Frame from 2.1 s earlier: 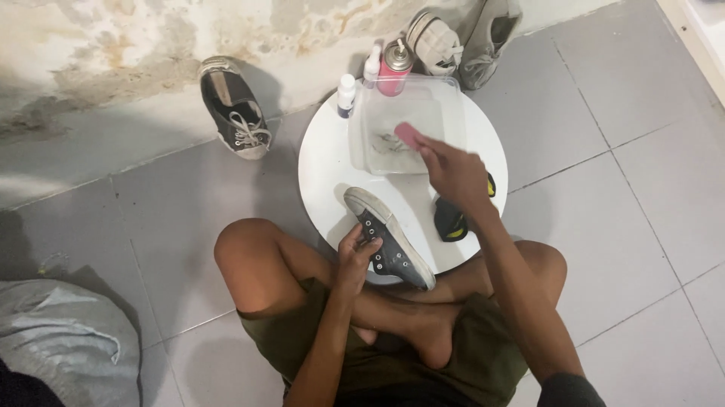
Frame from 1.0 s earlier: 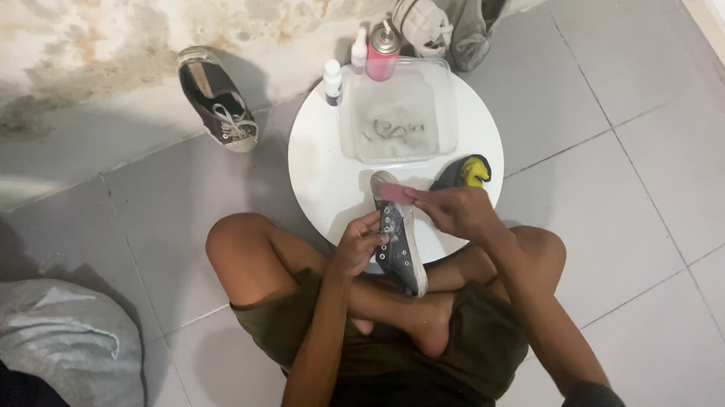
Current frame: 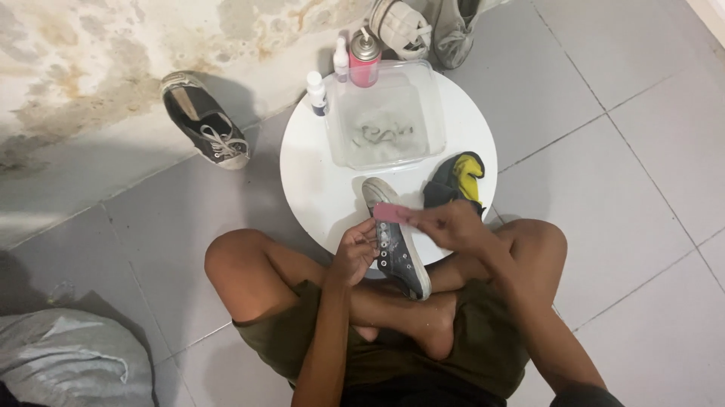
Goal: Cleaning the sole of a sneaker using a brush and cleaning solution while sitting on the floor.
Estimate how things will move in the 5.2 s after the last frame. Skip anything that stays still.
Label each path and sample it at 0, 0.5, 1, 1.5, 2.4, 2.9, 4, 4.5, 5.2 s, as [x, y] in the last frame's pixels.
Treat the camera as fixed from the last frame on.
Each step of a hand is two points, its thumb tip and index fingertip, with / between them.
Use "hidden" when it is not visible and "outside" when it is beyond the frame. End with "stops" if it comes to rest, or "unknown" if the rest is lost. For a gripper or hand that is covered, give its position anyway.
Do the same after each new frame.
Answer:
black canvas sneaker without laces: [395, 240] [391, 238] [393, 239] [393, 242] [405, 235] [413, 215] [379, 239] stops
pink scrub brush: [403, 216] [409, 255] [404, 251] [419, 224] [436, 230] [429, 211] [429, 225] [390, 266] [382, 290]
left hand: [377, 255]/[386, 217] [374, 255]/[383, 215] [373, 254]/[382, 216] [377, 257]/[385, 216] [385, 241]/[389, 216] [442, 237]/[406, 206] [363, 242]/[365, 228] [351, 227]/[367, 229] [350, 230]/[366, 234]
right hand: [413, 227]/[406, 219] [427, 257]/[415, 258] [424, 264]/[413, 262] [432, 233]/[425, 233] [449, 244]/[441, 234] [436, 224]/[431, 209] [443, 241]/[427, 217] [405, 272]/[396, 269] [417, 250]/[405, 237]

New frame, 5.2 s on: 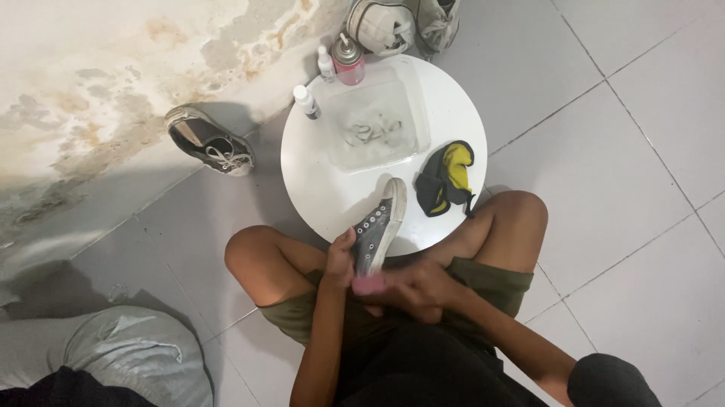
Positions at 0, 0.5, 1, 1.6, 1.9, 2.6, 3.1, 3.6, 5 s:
black canvas sneaker without laces: [377, 232] [381, 231] [383, 234] [371, 245] [373, 239] [370, 241] [364, 241] [367, 240] [369, 239]
pink scrub brush: [379, 284] [389, 241] [381, 241] [390, 208] [390, 228] [390, 233] [423, 165] [405, 130] [373, 245]
left hand: [348, 225]/[365, 227] [352, 223]/[371, 224] [354, 226]/[372, 227] [341, 232]/[362, 231] [342, 228]/[365, 225] [339, 230]/[361, 227] [342, 241]/[358, 231] [355, 249]/[361, 245] [335, 233]/[355, 229]
right hand: [412, 243]/[399, 231] [414, 253]/[408, 251] [400, 247]/[397, 251] [406, 212]/[402, 203] [406, 224]/[406, 234] [402, 275]/[383, 230] [433, 177]/[435, 156] [409, 132]/[407, 126] [394, 259]/[387, 249]

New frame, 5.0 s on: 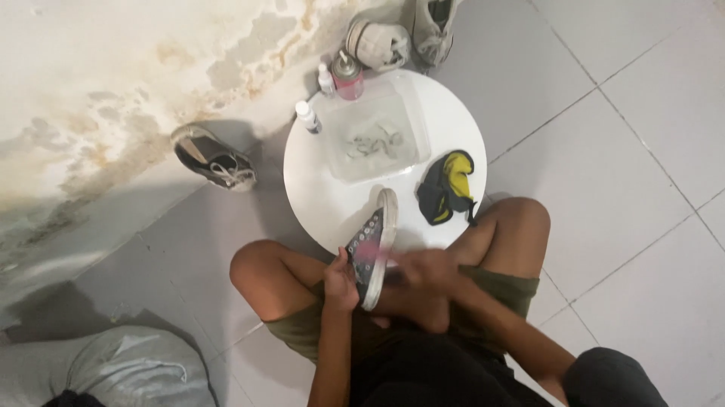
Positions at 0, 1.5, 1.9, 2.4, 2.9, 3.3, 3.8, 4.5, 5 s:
black canvas sneaker without laces: [373, 249] [365, 250] [358, 250] [366, 245] [362, 252] [365, 248] [367, 252] [387, 248] [390, 250]
pink scrub brush: [378, 253] [411, 147] [416, 148] stops
black and yellow cloth: [447, 188] [447, 188] [442, 186] [398, 226] [379, 222] [371, 316] [370, 302] [379, 289] [384, 293]
left hand: [340, 244]/[358, 240] [360, 277]/[357, 263] [341, 268]/[347, 267] [344, 259]/[366, 260] [326, 256]/[366, 252] [320, 254]/[354, 251] [342, 245]/[360, 264] [368, 261]/[373, 264] [373, 254]/[376, 259]
right hand: [398, 267]/[391, 258] [419, 152]/[419, 136] [434, 192]/[454, 163] [399, 253]/[392, 227] [375, 241]/[373, 214] [367, 334]/[365, 318] [365, 325]/[368, 301] [382, 296]/[382, 291] [389, 303]/[388, 284]

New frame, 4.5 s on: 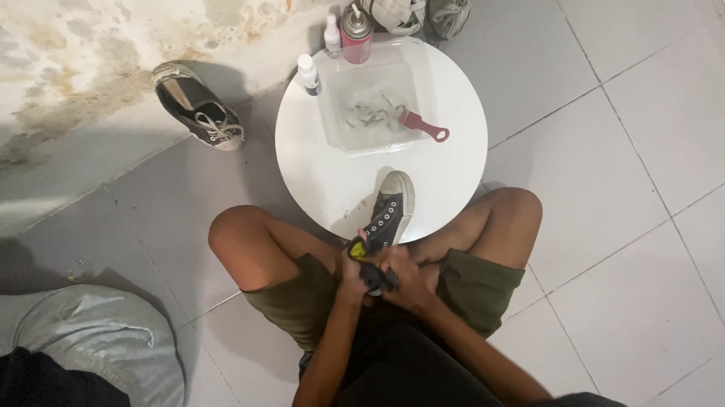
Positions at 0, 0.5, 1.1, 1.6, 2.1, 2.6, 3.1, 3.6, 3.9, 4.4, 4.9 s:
black and yellow cloth: [372, 267] [377, 271] [396, 243] [404, 196] [411, 184] [400, 247] [405, 275] [405, 283] [408, 189] [404, 258] [397, 284]
left hand: [366, 238]/[370, 241] [370, 232]/[372, 236] [367, 224]/[386, 224] [373, 227]/[382, 224] [378, 227]/[391, 224] [382, 234]/[378, 225] [368, 230]/[384, 233] [373, 229]/[384, 233] [384, 220]/[396, 220] [374, 227]/[391, 228] [352, 236]/[365, 239]
right hand: [378, 275]/[379, 270] [385, 283]/[387, 263] [395, 257]/[415, 231] [398, 198]/[418, 172] [410, 190]/[442, 157] [397, 263]/[402, 217] [413, 298]/[395, 258] [390, 291]/[388, 269] [406, 186]/[405, 172] [401, 258]/[392, 238] [382, 293]/[384, 266]

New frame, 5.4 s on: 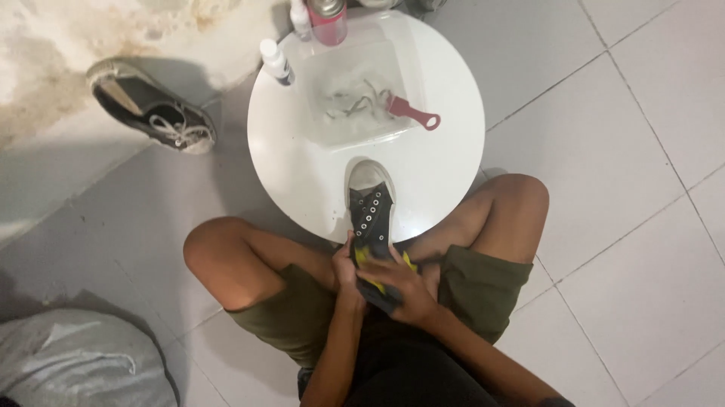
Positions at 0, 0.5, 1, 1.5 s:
black canvas sneaker without laces: [372, 222] [376, 232] [335, 236] [336, 246]
black and yellow cloth: [383, 283] [394, 191] [430, 259] [378, 239]
left hand: [344, 238]/[357, 241] [344, 234]/[365, 225] [301, 250]/[318, 234] [341, 267]/[335, 250]
right hand: [370, 298]/[357, 274] [386, 208]/[388, 191] [417, 250]/[414, 237] [379, 274]/[362, 229]

